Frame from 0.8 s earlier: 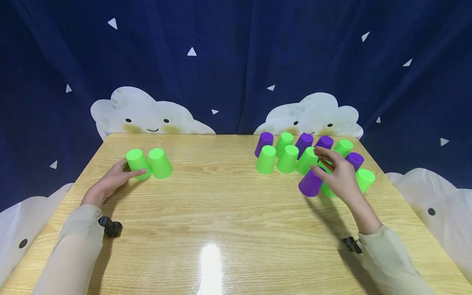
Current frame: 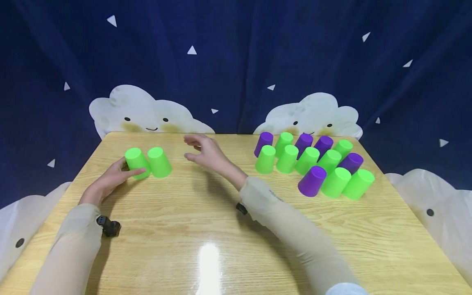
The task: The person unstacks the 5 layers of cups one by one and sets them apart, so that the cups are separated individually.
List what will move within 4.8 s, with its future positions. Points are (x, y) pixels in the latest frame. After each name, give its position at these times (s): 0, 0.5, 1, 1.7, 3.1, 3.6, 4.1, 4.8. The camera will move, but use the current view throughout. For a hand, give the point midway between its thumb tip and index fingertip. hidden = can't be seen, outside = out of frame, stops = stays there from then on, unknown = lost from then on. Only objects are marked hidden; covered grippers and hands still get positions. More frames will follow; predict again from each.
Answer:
green plastic cup: (159, 162) (159, 162) (160, 162) (205, 165) (289, 178) stops
green plastic cup: (137, 163) (137, 163) (137, 163) (137, 163) (137, 163) (140, 162) (192, 157) (263, 178)
right hand: (188, 145) (156, 151) (157, 151) (206, 156) (292, 169) stops

